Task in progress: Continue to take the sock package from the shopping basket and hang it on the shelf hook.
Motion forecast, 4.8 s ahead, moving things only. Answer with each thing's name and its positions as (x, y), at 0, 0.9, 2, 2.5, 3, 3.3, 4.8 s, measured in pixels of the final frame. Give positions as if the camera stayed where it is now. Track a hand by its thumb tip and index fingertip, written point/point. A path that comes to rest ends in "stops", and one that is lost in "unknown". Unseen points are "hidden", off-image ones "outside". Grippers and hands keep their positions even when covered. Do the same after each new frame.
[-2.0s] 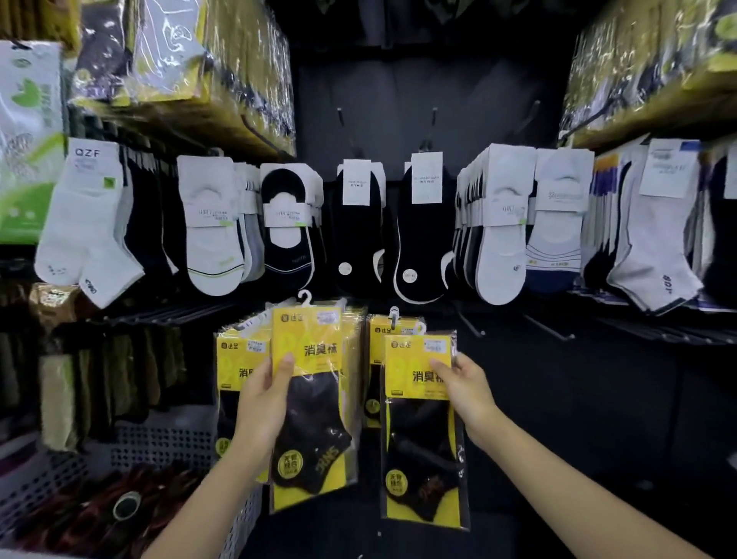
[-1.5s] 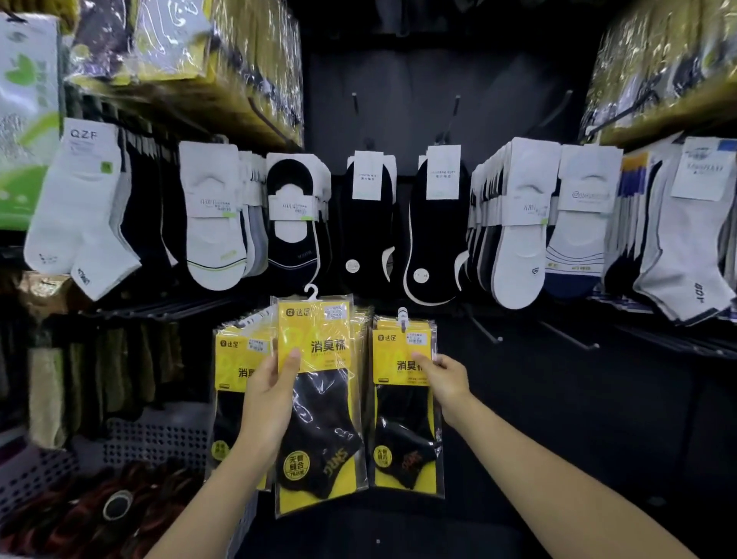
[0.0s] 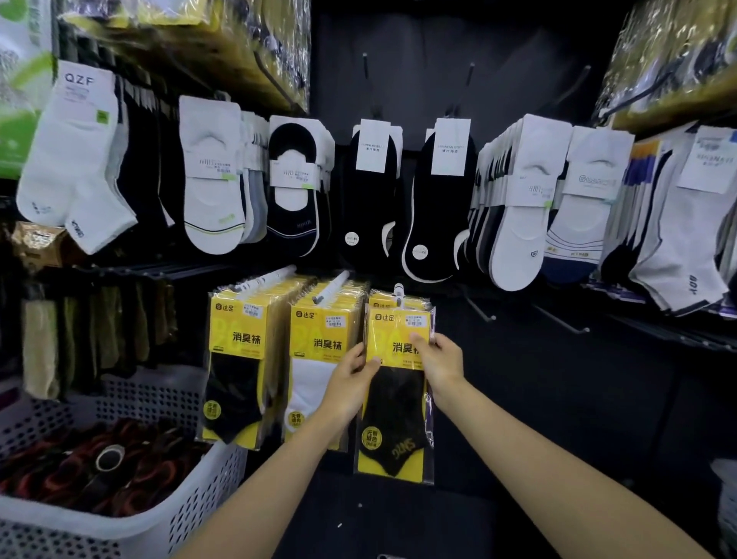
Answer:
yellow pack of dark socks with yellow logo: (396, 392) (393, 360) (393, 360) (393, 360) hidden hidden hidden
yellow pack of gray socks: hidden hidden outside (435, 504) (395, 389) (393, 372) hidden
yellow pack of black socks: hidden hidden outside (365, 472) (319, 366) (326, 364) (390, 383)
yellow pack of dark socks with yellow logo: hidden hidden outside (327, 488) (284, 379) (292, 385) (295, 396)
left hand: (378, 356)/(365, 339) outside/(366, 552) outside (324, 438)/(317, 427) (274, 335)/(268, 326) (281, 335)/(269, 328) (288, 338)/(264, 324)
right hand: (412, 334)/(410, 339) outside outside (452, 469)/(442, 462) (411, 354)/(405, 359) (411, 364)/(412, 375) (405, 334)/(402, 336)

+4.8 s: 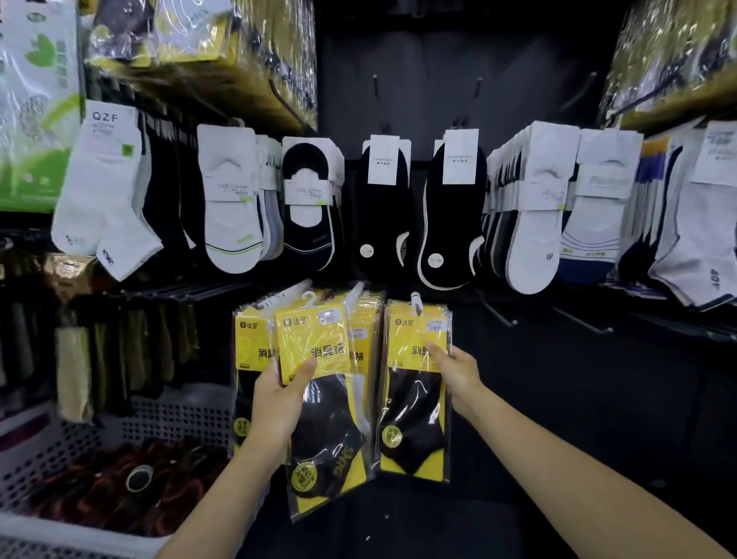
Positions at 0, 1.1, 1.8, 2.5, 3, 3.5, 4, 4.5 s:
yellow pack of black socks: (415, 392) (411, 323) hidden hidden hidden hidden hidden hidden
yellow pack of dark socks with yellow logo: (322, 409) (437, 426) (414, 386) (413, 373) (413, 373) (413, 373) (413, 373) hidden
yellow pack of black socks with red logo: hidden hidden hidden outside outside outside (397, 489) (427, 409)
yellow pack of plain white socks: hidden hidden hidden hidden hidden outside (463, 489) (358, 391)
yellow pack of white socks with green logo: hidden hidden hidden hidden hidden outside (445, 489) (348, 395)
left hand: (314, 353)/(289, 339) (408, 382)/(394, 361) (397, 368)/(380, 354) outside outside outside (393, 462)/(387, 462) (303, 375)/(300, 379)
right hand: (426, 342)/(423, 345) (460, 365)/(449, 365) (432, 356)/(432, 364) outside outside outside (450, 429)/(428, 428) (438, 369)/(429, 365)

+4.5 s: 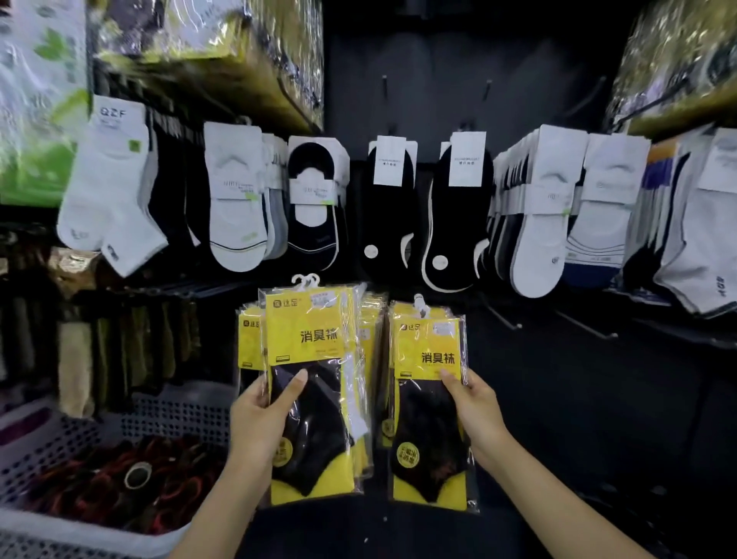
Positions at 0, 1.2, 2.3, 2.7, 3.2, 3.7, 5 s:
yellow pack of black socks with red logo: (430, 411) (432, 316) hidden hidden hidden hidden hidden
yellow pack of plain black socks: (311, 395) (374, 435) (329, 402) (382, 438) (325, 387) (333, 384) (430, 407)
yellow pack of plain white socks: (362, 392) (444, 437) (417, 386) (439, 369) (439, 369) hidden hidden
yellow pack of white socks with green logo: (351, 395) (418, 436) (370, 401) (426, 443) (445, 416) (417, 389) hidden
left hand: (306, 375)/(303, 378) (367, 400)/(355, 395) (323, 376)/(314, 372) (378, 411)/(376, 413) (324, 362)/(306, 353) (327, 363)/(316, 359) (411, 386)/(389, 364)
right hand: (441, 371)/(432, 367) (427, 381)/(424, 380) (437, 394)/(444, 406) (425, 380)/(418, 375) (464, 359)/(453, 361) (434, 349)/(434, 358) (439, 353)/(433, 351)

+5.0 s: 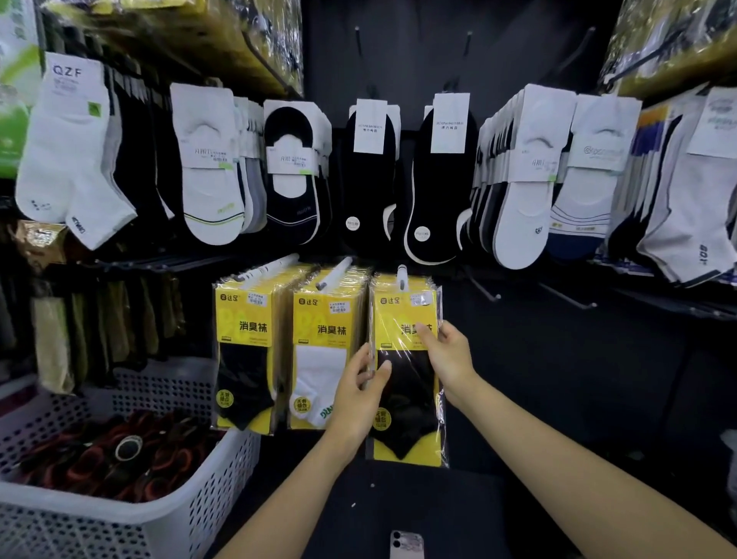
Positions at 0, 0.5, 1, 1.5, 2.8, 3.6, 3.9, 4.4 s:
yellow pack of plain black socks: (407, 378) (401, 343) (403, 339) (403, 339) (403, 339) (403, 339) hidden hidden
yellow pack of white socks with green logo: hidden hidden hidden outside (465, 548) (417, 383) (396, 365) (399, 345)
yellow pack of dark socks with yellow logo: hidden hidden hidden hidden hidden (306, 376) (307, 362) (330, 384)
yellow pack of white socks with green logo: hidden hidden hidden hidden outside (254, 372) (255, 359) (277, 383)
left hand: (388, 358)/(369, 336) (389, 325)/(373, 315) (402, 436)/(390, 417) outside (427, 517)/(424, 500) (302, 332)/(254, 364) (292, 319)/(265, 328) (314, 338)/(293, 350)
right hand: (418, 325)/(413, 323) (412, 312)/(418, 322) (472, 438)/(472, 432) outside (469, 520)/(475, 471) (425, 338)/(418, 336) (407, 329)/(405, 335) (419, 340)/(416, 344)

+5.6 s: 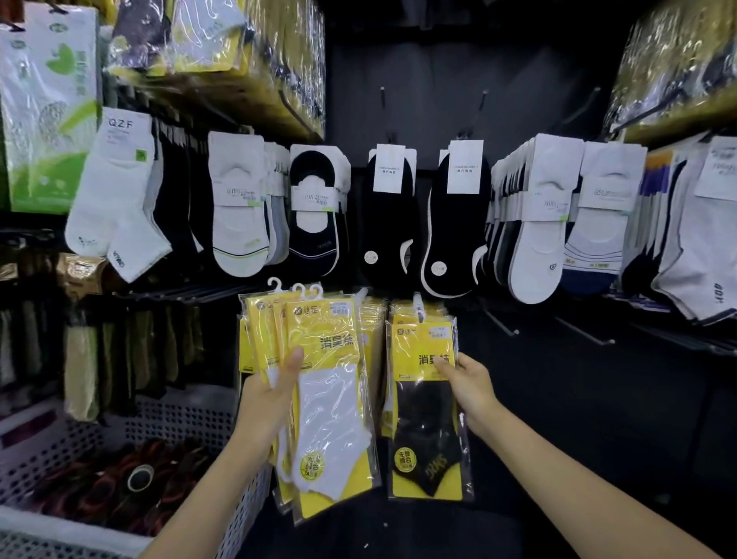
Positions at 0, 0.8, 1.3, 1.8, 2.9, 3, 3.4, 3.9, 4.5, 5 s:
yellow pack of dark socks with yellow logo: (426, 409) (425, 323) (425, 323) (425, 323) hidden hidden hidden hidden hidden hidden
yellow pack of plain white socks: (332, 406) (366, 436) (419, 456) (432, 411) (426, 332) (426, 332) (426, 332) hidden hidden hidden
yellow pack of white socks with green logo: (288, 398) (327, 427) (366, 447) (339, 407) (395, 462) (406, 468) (441, 425) (416, 393) (436, 350) hidden
yellow pack of white socks with green logo: (269, 386) (308, 409) (332, 426) (288, 388) (346, 409) (352, 417) (331, 396) (328, 390) (382, 438) (433, 419)
left hand: (300, 348)/(298, 389) (341, 372)/(335, 412) (359, 375)/(362, 436) (312, 348)/(292, 403) (383, 388)/(367, 386) (369, 376)/(364, 391) (321, 342)/(310, 382) (317, 341)/(310, 372) (384, 385)/(390, 399) (417, 374)/(395, 353)
right hand: (435, 359)/(429, 358) (411, 367)/(406, 375) (431, 385)/(423, 384) (444, 359)/(437, 360) (415, 372)/(408, 370) (428, 377)/(420, 375) (459, 356)/(453, 355) (432, 342)/(433, 348) (419, 356)/(411, 364) (452, 351)/(448, 355)

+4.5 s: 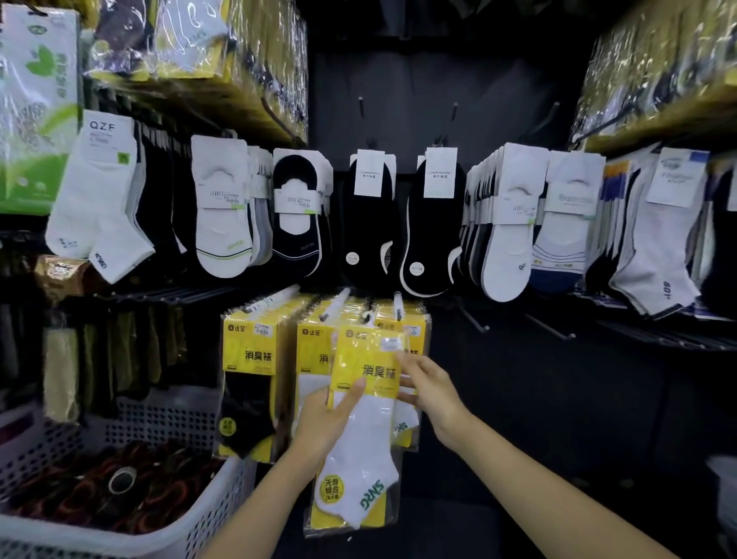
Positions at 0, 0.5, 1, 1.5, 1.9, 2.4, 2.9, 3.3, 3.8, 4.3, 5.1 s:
yellow pack of white socks with green logo: (360, 429) (409, 410) (394, 393) (397, 381) (397, 381) (397, 381) (397, 381) (397, 381) (397, 381) (397, 381) hidden
yellow pack of black socks with red logo: hidden hidden hidden hidden outside outside outside outside (394, 502) (397, 463) (399, 388)
bunch of yellow packs of white socks: hidden hidden hidden hidden outside outside outside (420, 529) (424, 457) (338, 469) (317, 411)
left hand: (363, 379)/(369, 393) (394, 368)/(375, 350) (388, 353)/(367, 335) (391, 463)/(373, 442) outside outside outside outside (392, 458)/(376, 446) (339, 391)/(347, 401) (299, 344)/(307, 358)
right hand: (396, 352)/(390, 360) (428, 346)/(424, 350) (412, 343)/(413, 354) (451, 473)/(451, 474) outside outside outside outside (448, 439)/(444, 411) (408, 395)/(403, 392) (421, 365)/(429, 372)

